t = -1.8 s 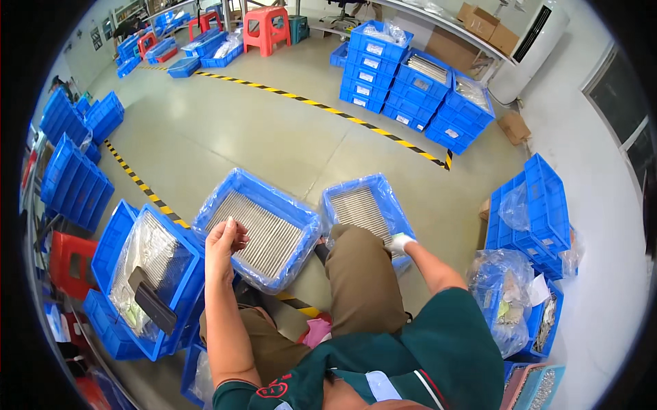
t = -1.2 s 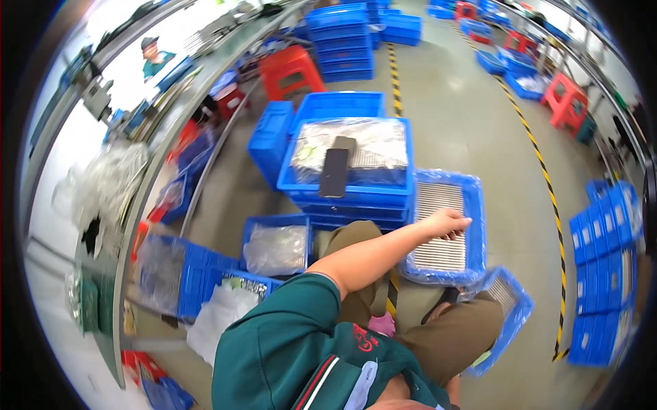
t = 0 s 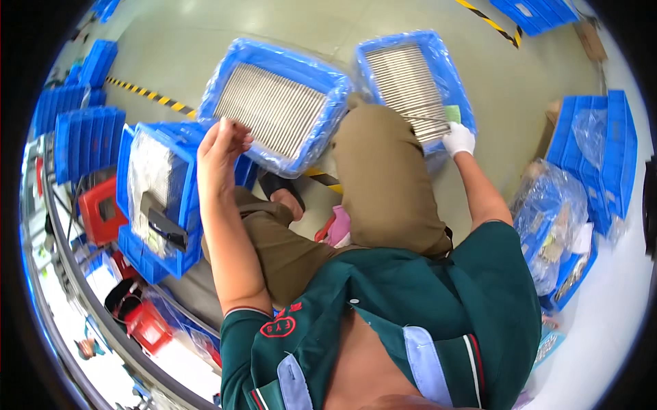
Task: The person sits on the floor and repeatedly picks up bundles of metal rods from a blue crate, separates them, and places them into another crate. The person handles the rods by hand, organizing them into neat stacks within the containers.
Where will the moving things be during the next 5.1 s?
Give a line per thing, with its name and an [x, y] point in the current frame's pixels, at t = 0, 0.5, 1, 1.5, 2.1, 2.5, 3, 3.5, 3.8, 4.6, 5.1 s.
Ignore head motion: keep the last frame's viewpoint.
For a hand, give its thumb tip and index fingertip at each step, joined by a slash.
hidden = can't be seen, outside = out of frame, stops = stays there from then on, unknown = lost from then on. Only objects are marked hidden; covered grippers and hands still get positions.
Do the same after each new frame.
bundle of metal rods: [423, 119] [414, 121] [410, 137] [416, 143] [420, 142] [417, 142] [422, 136] [405, 74] [242, 41] [197, 106] [198, 93]
small metal ring gauge: hidden [236, 126] [243, 127] [243, 126] [243, 124] [237, 126] hidden hidden hidden [158, 138] hidden
left hand: [224, 120]/[239, 124] [227, 122]/[242, 125] [232, 122]/[246, 123] [234, 122]/[247, 125] [233, 121]/[248, 124] [227, 121]/[242, 125] [220, 126]/[234, 131] [163, 136]/[183, 134] [151, 141]/[173, 137] [152, 143]/[166, 132] [184, 121]/[199, 114]
right hand: [448, 134]/[450, 128] [443, 131]/[440, 127] [433, 132]/[432, 134] [437, 138]/[443, 135] [435, 144]/[445, 137] [442, 147]/[441, 146] [430, 151]/[433, 140] [420, 89]/[423, 104] [265, 72]/[278, 77] [231, 125]/[237, 121] [225, 114]/[229, 111]

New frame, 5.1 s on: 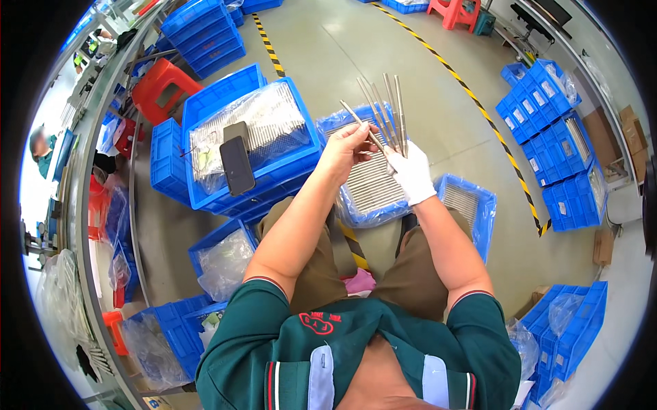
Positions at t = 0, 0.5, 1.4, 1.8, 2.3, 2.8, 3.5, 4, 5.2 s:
bundle of metal rods: [386, 120] [408, 108] [435, 110] [436, 112] [386, 112] [370, 132] [388, 125] [406, 121] [380, 138]
left hand: [364, 125]/[373, 131] [377, 133]/[383, 145] [397, 163]/[395, 180] [380, 148]/[388, 162] [361, 127]/[363, 139] [323, 103]/[339, 111] [381, 135]/[387, 145] [397, 160]/[396, 173] [382, 143]/[387, 154]
right hand: [386, 149]/[386, 150] [400, 127]/[402, 130] [418, 115]/[419, 125] [419, 120]/[415, 129] [393, 135]/[394, 139] [386, 157]/[385, 160] [389, 147]/[390, 150] [400, 124]/[400, 132] [393, 134]/[391, 143]

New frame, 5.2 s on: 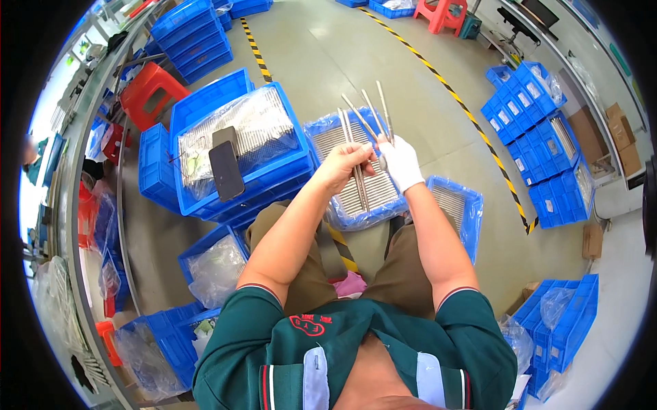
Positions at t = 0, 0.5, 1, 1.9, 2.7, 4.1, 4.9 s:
bundle of metal rods: [366, 141] [349, 141] [364, 143] [410, 159] [354, 151] [362, 171] [363, 182]
left hand: [369, 146]/[373, 158] [321, 114]/[334, 120] [356, 131]/[366, 138] [394, 183]/[390, 197] [345, 131]/[354, 142] [376, 157]/[374, 169] [372, 154]/[379, 166]
right hand: [380, 138]/[377, 147] [375, 162]/[373, 164] [375, 156]/[373, 148] [432, 114]/[429, 123] [382, 141]/[378, 143] [383, 139]/[380, 147] [370, 139]/[374, 150]

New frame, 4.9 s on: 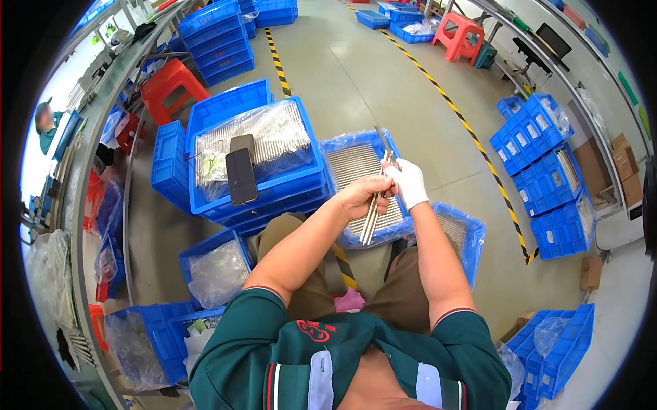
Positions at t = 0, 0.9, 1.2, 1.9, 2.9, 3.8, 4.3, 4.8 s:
bundle of metal rods: [375, 202] [351, 170] [364, 176] [371, 182] [377, 198] [388, 162] [393, 176] [364, 172]
left hand: [387, 175]/[392, 187] [349, 138]/[359, 148] [370, 150]/[376, 159] [379, 161]/[384, 169] [390, 184]/[392, 194] [395, 163]/[401, 175] [338, 139]/[347, 148] [319, 149]/[328, 158]
right hand: [385, 161]/[388, 172] [384, 183]/[375, 172] [388, 177]/[386, 161] [392, 165]/[388, 160] [431, 148]/[426, 158] [390, 186]/[388, 205] [403, 188]/[411, 185] [374, 178]/[382, 172]

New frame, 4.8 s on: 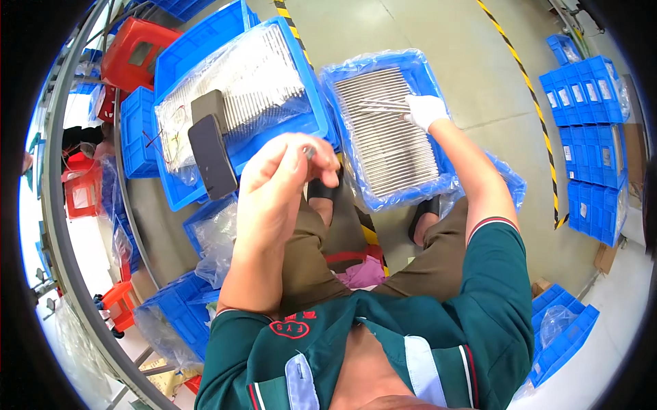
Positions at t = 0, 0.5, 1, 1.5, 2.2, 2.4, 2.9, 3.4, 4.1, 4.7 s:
bundle of metal rods: [387, 107] [365, 102] [367, 96] [369, 98] [369, 98] [369, 98] [369, 98] [369, 98] [369, 98] hidden
bundle of metal rods: hidden hidden hidden hidden hidden hidden [468, 208] [456, 215] [466, 222] [507, 156]
small metal ring gauge: [309, 152] [303, 157] [304, 168] [323, 168] [414, 175] [424, 170] [427, 168] [425, 169] [414, 160] [402, 111]
left hand: [300, 152]/[323, 162] [289, 152]/[318, 171] [291, 166]/[321, 180] [306, 159]/[333, 181] [409, 166]/[417, 180] [423, 160]/[426, 176] [426, 160]/[427, 174] [425, 160]/[425, 175] [414, 155]/[415, 168] [391, 106]/[407, 124]
right hand: [401, 116]/[411, 108] [377, 103]/[383, 100] [376, 96]/[371, 94] [376, 100]/[375, 97] [508, 232]/[508, 230] [489, 241]/[491, 235] [478, 221]/[478, 214] [464, 233]/[462, 231] [462, 236]/[465, 237] [491, 190]/[493, 191]

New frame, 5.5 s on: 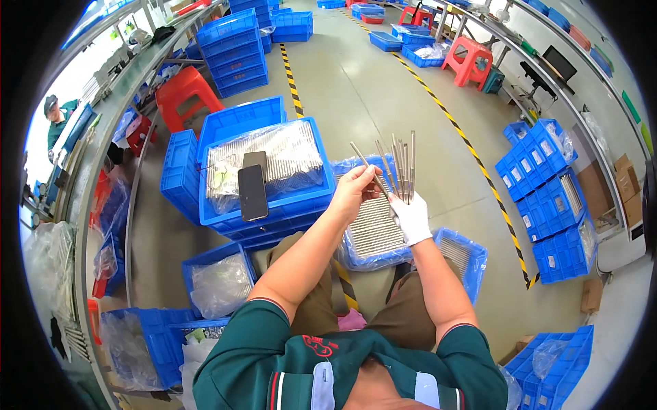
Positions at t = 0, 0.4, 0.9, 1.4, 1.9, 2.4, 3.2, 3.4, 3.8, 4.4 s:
bundle of metal rods: [397, 171] [403, 170] [439, 168] [474, 175] [396, 163] [383, 182] [407, 183] [400, 177] [420, 178] [396, 187]
left hand: [372, 166]/[379, 175] [388, 183]/[392, 194] [408, 214]/[407, 227] [384, 200]/[381, 219] [397, 212]/[397, 223] [344, 154]/[355, 163] [392, 190]/[396, 202] [380, 182]/[383, 194] [404, 206]/[403, 219] [394, 205]/[398, 221]
right hand: [391, 197]/[390, 196] [395, 187]/[396, 191] [419, 175]/[421, 181] [457, 169]/[455, 175] [388, 185]/[391, 190] [384, 206]/[386, 209] [395, 199]/[394, 201] [395, 190]/[395, 195] [408, 177]/[410, 186] [391, 187]/[392, 197]

